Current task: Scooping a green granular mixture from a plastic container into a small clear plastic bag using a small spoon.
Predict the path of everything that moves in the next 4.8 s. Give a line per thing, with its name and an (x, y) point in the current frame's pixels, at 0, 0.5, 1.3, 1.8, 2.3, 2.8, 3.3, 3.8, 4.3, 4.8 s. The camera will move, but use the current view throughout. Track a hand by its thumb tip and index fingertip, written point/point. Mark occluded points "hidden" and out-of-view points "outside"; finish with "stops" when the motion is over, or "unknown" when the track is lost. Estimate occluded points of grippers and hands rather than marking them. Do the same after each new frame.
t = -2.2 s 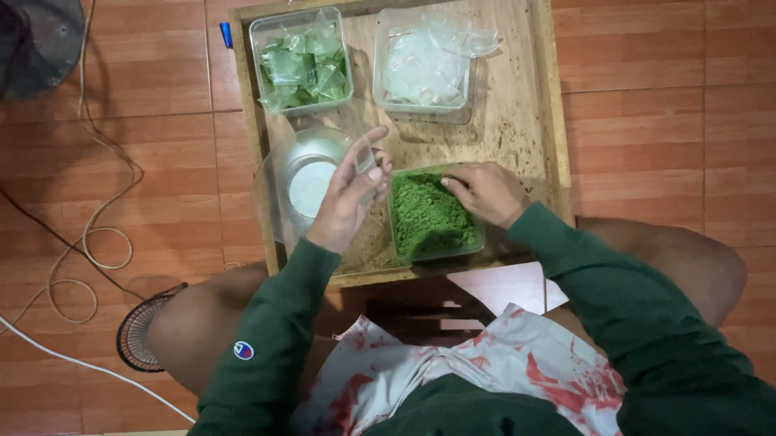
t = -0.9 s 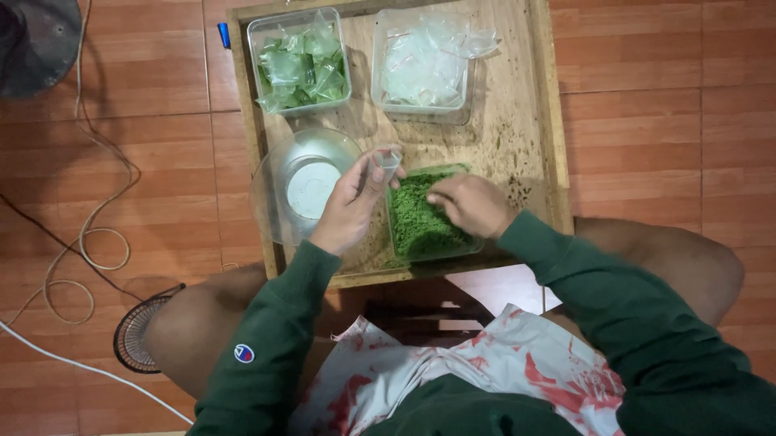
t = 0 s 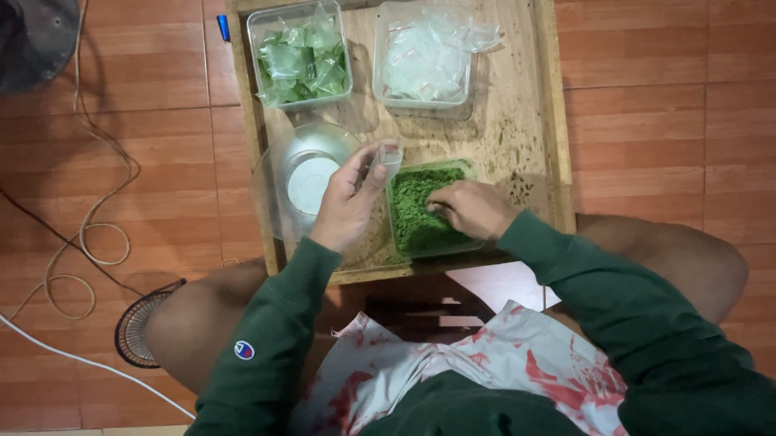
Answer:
left hand: (384, 167)/(394, 146) (390, 171)/(392, 144) (397, 186)/(395, 149) stops
right hand: (438, 207)/(430, 204) (434, 199)/(430, 198) (433, 208)/(430, 206) (435, 204)/(429, 201) (434, 191)/(432, 190) (435, 190)/(434, 191) (432, 199)/(433, 201) (433, 204)/(427, 205) (429, 203)/(420, 207) (434, 189)/(433, 193)

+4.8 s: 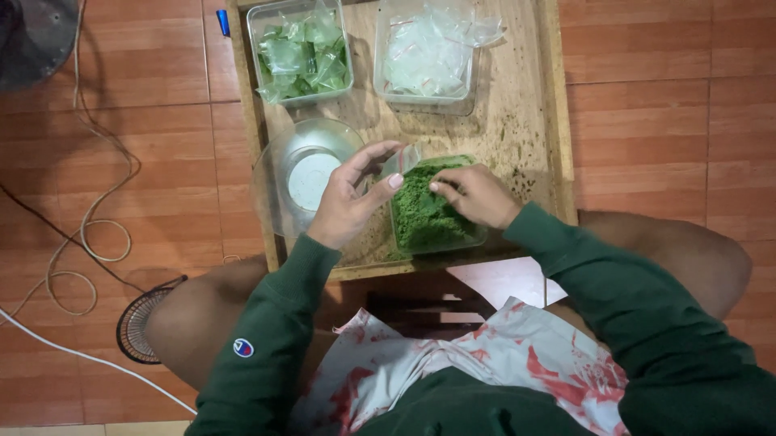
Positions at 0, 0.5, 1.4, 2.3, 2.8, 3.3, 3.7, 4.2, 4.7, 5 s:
small green plastic spoon: (436, 197) (438, 197) (436, 201) (445, 158) (458, 140) (447, 182) (441, 191) (462, 160) (447, 161) (448, 151)
left hand: (402, 181)/(400, 145) (401, 180)/(399, 146) (401, 182)/(399, 148) (413, 181)/(408, 158) (398, 168)/(412, 156) (381, 153)/(401, 141) (380, 159)/(407, 145) (382, 156)/(404, 148) (402, 169)/(412, 165) (397, 166)/(407, 162)
right hand: (436, 186)/(435, 191) (440, 182)/(433, 187) (437, 188)/(434, 192) (461, 152)/(448, 149) (484, 134)/(472, 131) (447, 174)/(445, 167) (444, 185)/(441, 184) (477, 145)/(473, 153) (453, 164)/(440, 158) (474, 149)/(461, 143)

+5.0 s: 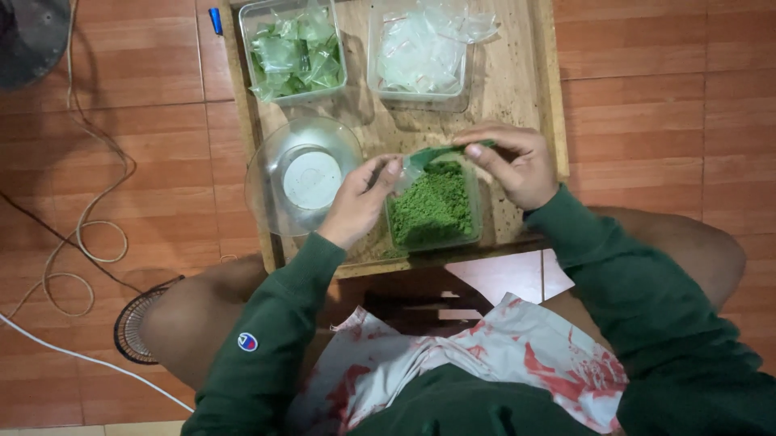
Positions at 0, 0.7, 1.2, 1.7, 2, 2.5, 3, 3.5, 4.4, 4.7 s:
small clear plastic bag: (404, 174) (388, 171) (395, 169) (394, 164) (395, 163) (400, 177) (398, 175) (388, 157) (381, 163) (372, 155)
small green plastic spoon: (445, 150) (437, 184) (438, 187) (447, 175) (446, 175) (437, 156) (471, 118) (459, 131) (457, 139) (453, 145)
left hand: (394, 165)/(405, 161) (374, 155)/(403, 148) (378, 159)/(403, 145) (381, 160)/(400, 143) (398, 170)/(402, 146) (402, 164)/(407, 160) (397, 170)/(412, 153) (397, 174)/(398, 132) (392, 175)/(387, 121) (385, 166)/(387, 128)
right hand: (471, 148)/(458, 142) (444, 181)/(440, 177) (442, 186)/(438, 182) (452, 164)/(447, 163) (452, 160)/(446, 159) (461, 149)/(450, 146) (499, 113)/(486, 110) (480, 128)/(473, 123) (476, 133)/(465, 128) (467, 139)/(460, 135)

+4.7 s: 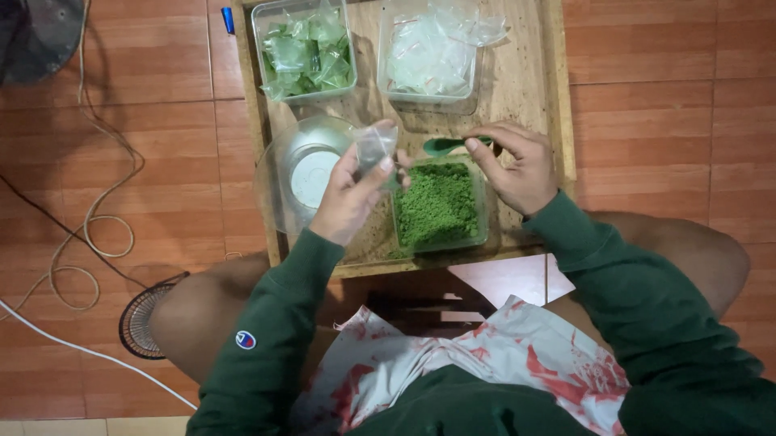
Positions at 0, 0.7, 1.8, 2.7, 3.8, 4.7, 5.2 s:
small clear plastic bag: (376, 151) (374, 150) (387, 146) (395, 157) (405, 178) stops
small green plastic spoon: (457, 143) (460, 167) (455, 196) (444, 196) (464, 149) (433, 167) (460, 151)
left hand: (388, 163)/(391, 124) (349, 134)/(394, 144) (387, 161)/(390, 123) (406, 171)/(394, 130) (409, 191)/(405, 167) stops
right hand: (472, 137)/(464, 133) (470, 161)/(466, 159) (454, 184)/(454, 185) (444, 186)/(443, 183) (479, 133)/(475, 139) (455, 170)/(448, 167) (473, 144)/(470, 140)

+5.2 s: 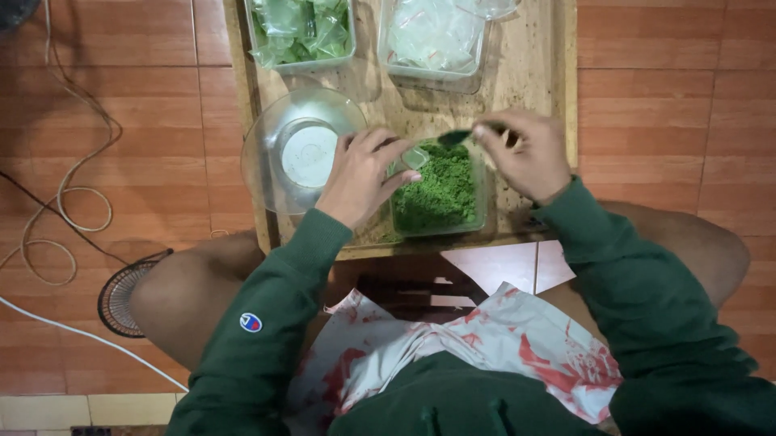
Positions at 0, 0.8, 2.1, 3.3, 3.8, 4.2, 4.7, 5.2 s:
small clear plastic bag: (412, 159) (411, 158) (409, 161) (409, 165) (425, 172) (425, 167) stops
small green plastic spoon: (467, 133) (451, 180) (458, 171) (440, 143) (459, 120) (453, 131) (454, 175) (447, 185)
left hand: (417, 175)/(412, 145) (414, 175)/(412, 145) (407, 178)/(410, 150) (410, 181)/(404, 154) (427, 184)/(430, 154) (427, 181)/(429, 145) (425, 174)/(424, 144) (424, 175)/(423, 143)
right hand: (481, 127)/(478, 122) (457, 174)/(455, 174) (481, 157)/(481, 160) (470, 137)/(467, 139) (493, 113)/(486, 114) (482, 123)/(477, 122) (471, 164)/(465, 161) (472, 172)/(459, 164)

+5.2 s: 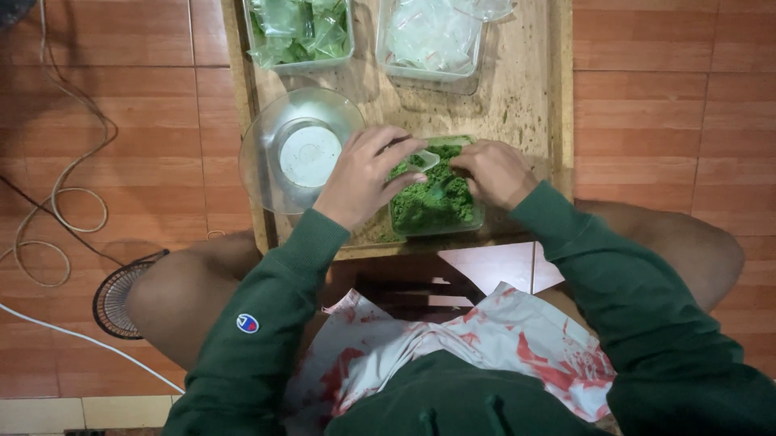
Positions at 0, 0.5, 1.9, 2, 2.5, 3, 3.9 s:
small clear plastic bag: (422, 161) (420, 162) (408, 164) stops
small green plastic spoon: (445, 185) (448, 179) (438, 145) (438, 145) (455, 173) (454, 178) (452, 180)
left hand: (422, 174)/(421, 143) (421, 175)/(420, 143) (410, 176)/(405, 149) stops
right hand: (469, 173)/(456, 165) (469, 162)/(458, 160) (470, 137)/(463, 144) (472, 135)/(466, 142) (480, 161)/(474, 164) stops

